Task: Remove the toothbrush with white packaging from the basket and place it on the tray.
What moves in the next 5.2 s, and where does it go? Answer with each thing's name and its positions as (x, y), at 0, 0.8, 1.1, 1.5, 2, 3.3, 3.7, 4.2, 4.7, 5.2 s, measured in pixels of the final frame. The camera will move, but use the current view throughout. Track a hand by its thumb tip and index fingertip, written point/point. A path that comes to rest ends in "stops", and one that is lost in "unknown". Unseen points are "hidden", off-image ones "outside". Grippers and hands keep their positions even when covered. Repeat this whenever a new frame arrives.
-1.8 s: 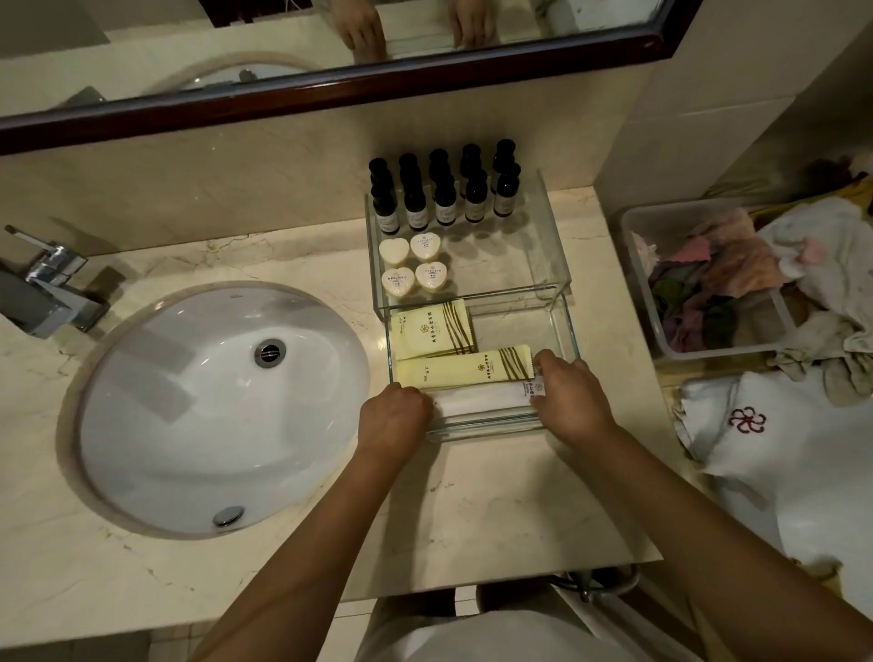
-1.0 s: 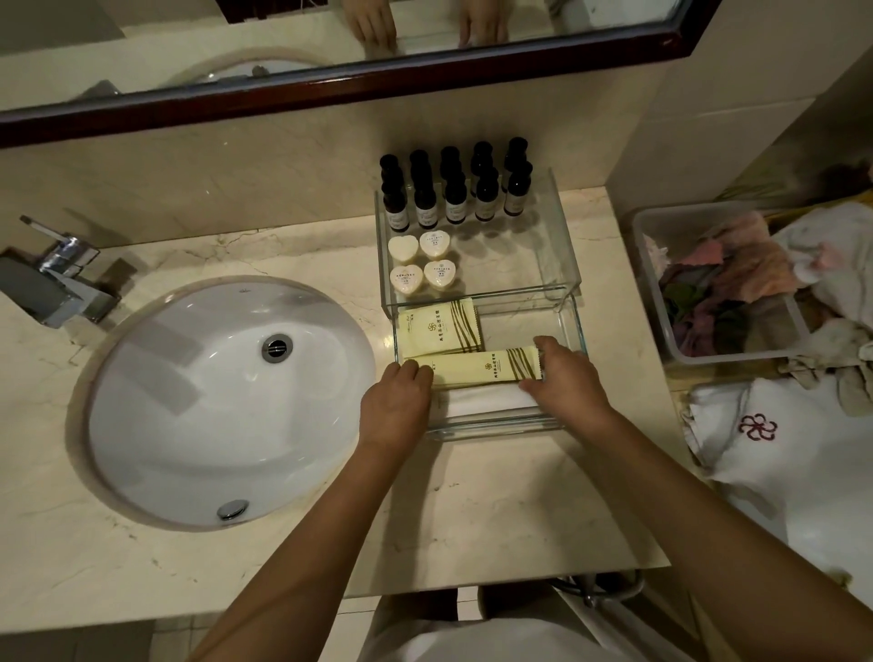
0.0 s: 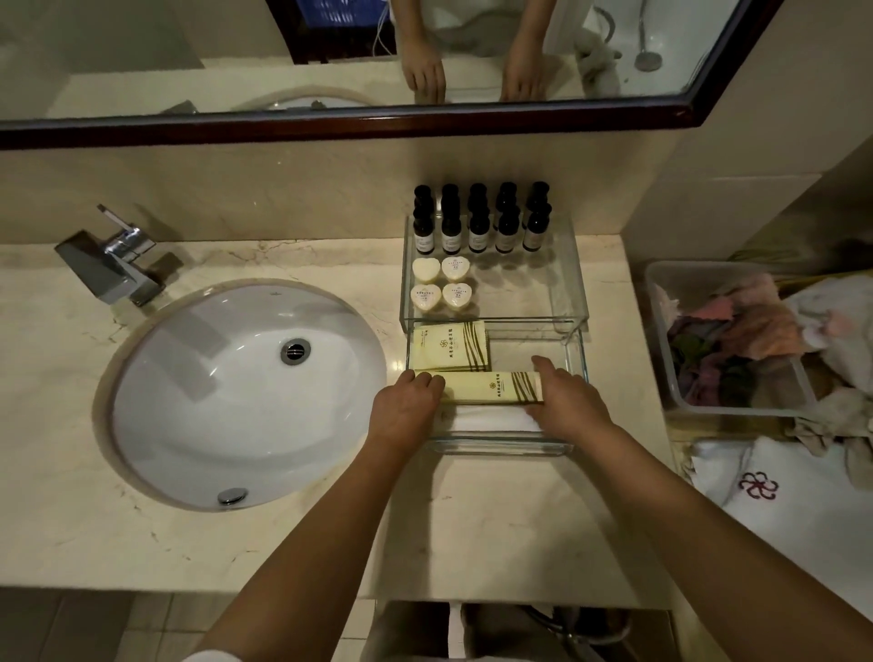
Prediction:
long yellow amenity packet: (480, 388) (431, 450) hidden hidden hidden hidden hidden hidden hidden hidden
left hand: (429, 395)/(436, 373) (82, 559)/(96, 539) outside unknown
right hand: (525, 404)/(533, 355) (286, 408)/(278, 327) outside unknown

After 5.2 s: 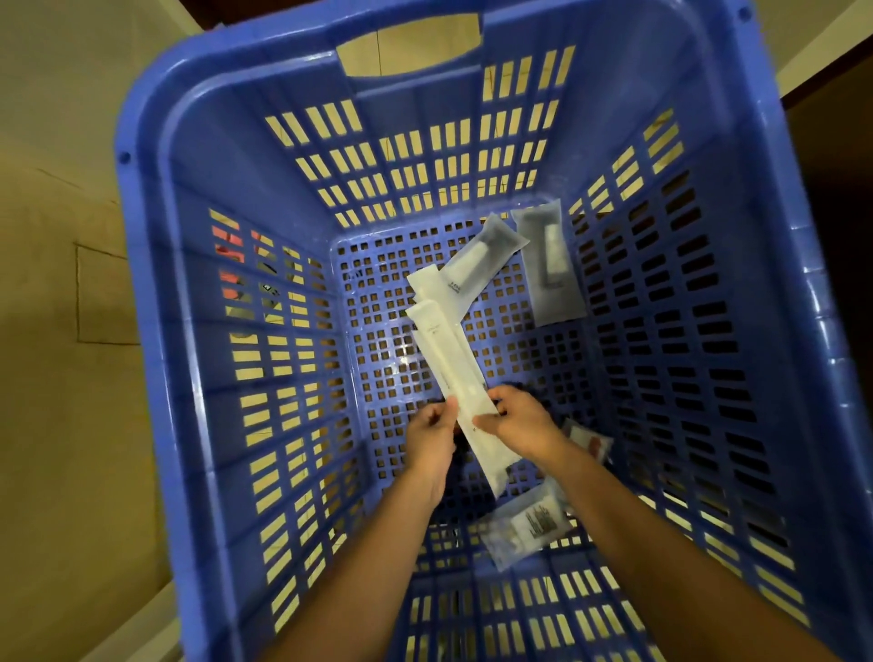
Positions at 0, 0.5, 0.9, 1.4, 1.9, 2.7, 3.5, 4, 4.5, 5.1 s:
white toothbrush packet: (452, 396) (448, 407) (485, 394) (493, 475) hidden hidden hidden hidden hidden hidden
white toothbrush packet: (464, 389) (513, 371) (531, 341) (711, 482) hidden hidden hidden hidden hidden hidden
left hand: (455, 400)/(460, 417) (434, 399)/(447, 400) (480, 367)/(501, 352) (513, 478)/(553, 505) unknown
right hand: (470, 416)/(474, 404) (521, 416)/(515, 400) (520, 414)/(508, 380) (710, 655)/(713, 627) unknown

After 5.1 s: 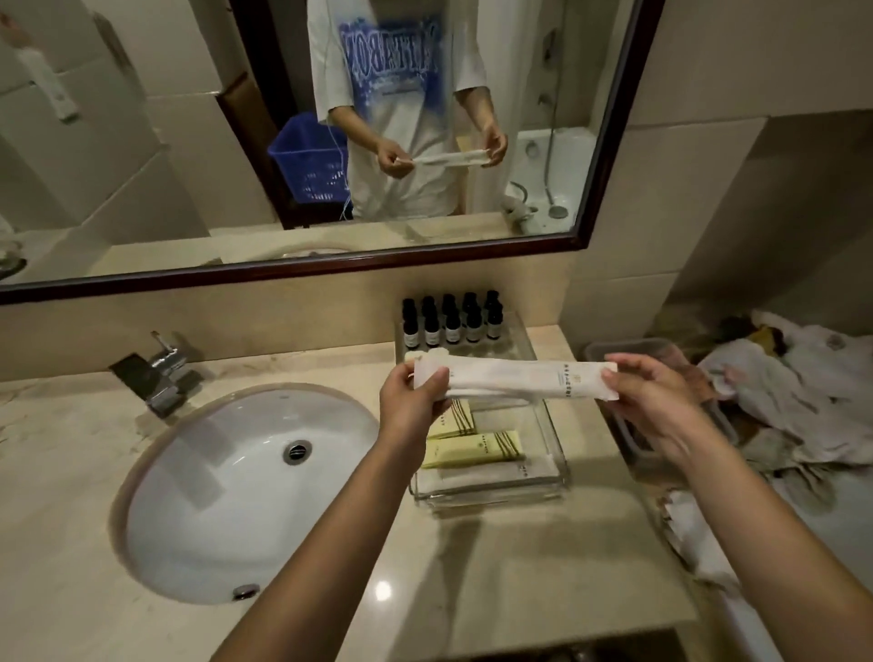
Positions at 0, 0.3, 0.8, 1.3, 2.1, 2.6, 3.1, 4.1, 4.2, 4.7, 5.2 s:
white toothbrush packet: (510, 386) (490, 439) (489, 470) (486, 474) (484, 473) (480, 473) (480, 474) hidden hidden hidden hidden
white toothbrush packet: (514, 377) (491, 435) (491, 471) (489, 475) (484, 475) (481, 477) (481, 477) (482, 475) (483, 475) (474, 474) (474, 474)
left hand: (444, 369)/(438, 363) (436, 428)/(431, 422) (443, 451)/(434, 451) (438, 484)/(446, 461) (446, 466)/(445, 449) (431, 502)/(437, 469) (441, 481)/(433, 478) (436, 484)/(434, 479) (434, 490)/(435, 479) (404, 490)/(407, 481) (352, 529)/(343, 516)
right hand: (600, 374)/(601, 357) (554, 422)/(550, 412) (545, 453)/(544, 445) (548, 454)/(547, 444) (539, 455)/(530, 439) (528, 463)/(521, 444) (521, 473)/(518, 440) (528, 462)/(530, 436) (528, 461)/(529, 436) (541, 434)/(537, 414) (468, 444)/(458, 429)

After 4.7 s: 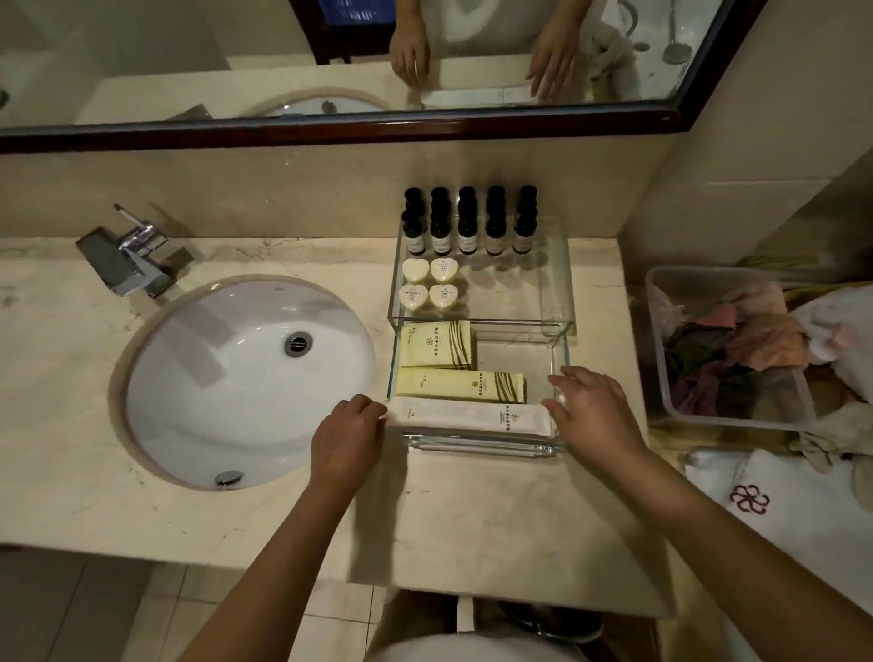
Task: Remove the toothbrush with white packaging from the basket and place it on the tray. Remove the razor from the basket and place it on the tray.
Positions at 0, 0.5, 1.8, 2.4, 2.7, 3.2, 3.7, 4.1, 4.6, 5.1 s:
white toothbrush packet: (471, 416) (471, 416) (473, 411) (464, 413) (468, 414) (464, 416) (425, 435) hidden hidden hidden
left hand: (375, 425)/(380, 416) (303, 468)/(300, 448) (416, 421)/(417, 383) (410, 433)/(423, 406) (419, 426)/(422, 402) (409, 424)/(409, 409) (292, 496)/(294, 473) outside unknown
right hand: (544, 394)/(548, 366) (444, 400)/(439, 376) (529, 428)/(534, 377) (515, 422)/(524, 392) (524, 423)/(528, 386) (529, 425)/(518, 400) (422, 427)/(411, 390) outside outside outside

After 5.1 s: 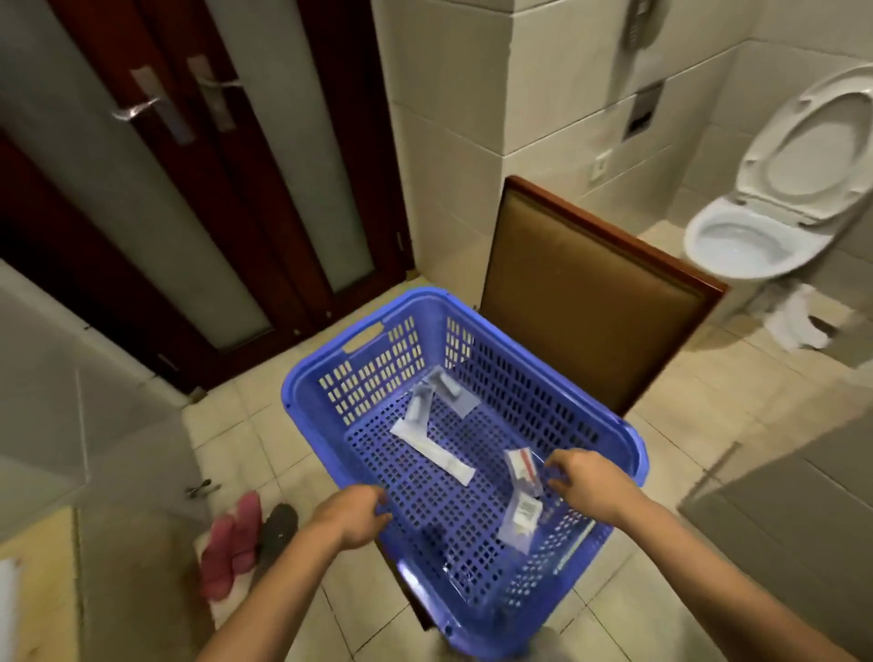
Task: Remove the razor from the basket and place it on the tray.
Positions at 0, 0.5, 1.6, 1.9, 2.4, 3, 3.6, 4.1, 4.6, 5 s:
white toothbrush packet: (432, 452) (432, 452) (433, 463) (434, 470) (456, 389) (582, 405) hidden hidden hidden hidden
left hand: (390, 512)/(387, 500) (424, 477)/(424, 482) (445, 479)/(448, 484) (448, 486)/(450, 498) (455, 419)/(444, 421) (506, 448)/(528, 469) unknown
right hand: (550, 474)/(544, 460) (510, 440)/(508, 440) (450, 483)/(450, 484) (451, 485)/(451, 485) (458, 356)/(455, 364) (633, 333)/(618, 335) unknown

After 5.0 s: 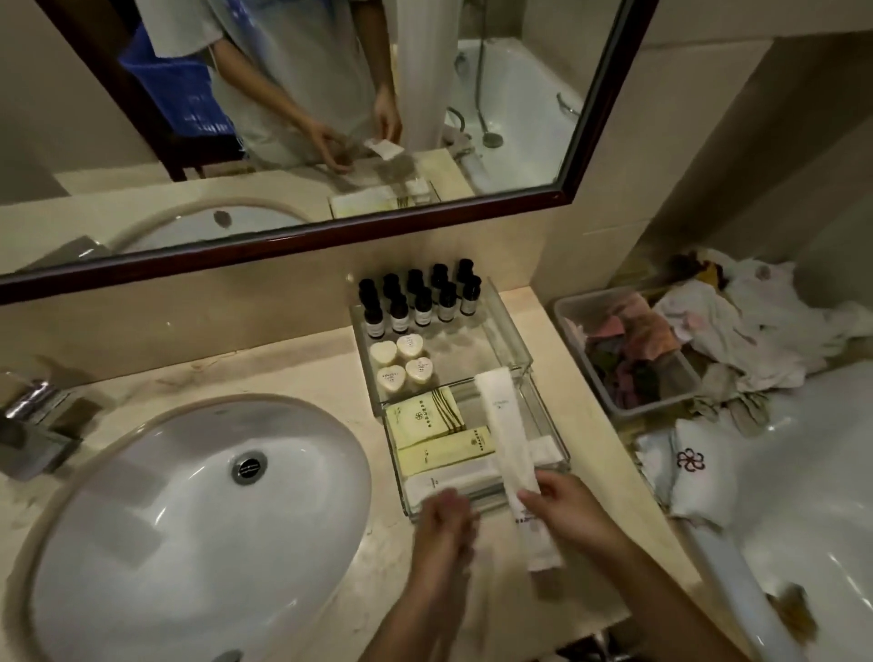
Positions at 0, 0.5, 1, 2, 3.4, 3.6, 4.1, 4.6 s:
white toothbrush packet: (517, 464) (465, 448) (477, 466) (488, 466) (488, 467) (492, 466) (490, 488) hidden
left hand: (466, 493)/(465, 490) (412, 475)/(408, 473) (416, 475)/(407, 458) (446, 512)/(446, 490) (441, 514)/(448, 501) (435, 513)/(437, 502) (343, 568)/(336, 550) unknown
right hand: (517, 490)/(507, 485) (506, 427)/(491, 424) (510, 461)/(502, 434) (526, 468)/(514, 432) (539, 470)/(527, 440) (536, 458)/(525, 426) (489, 447)/(485, 445) outside

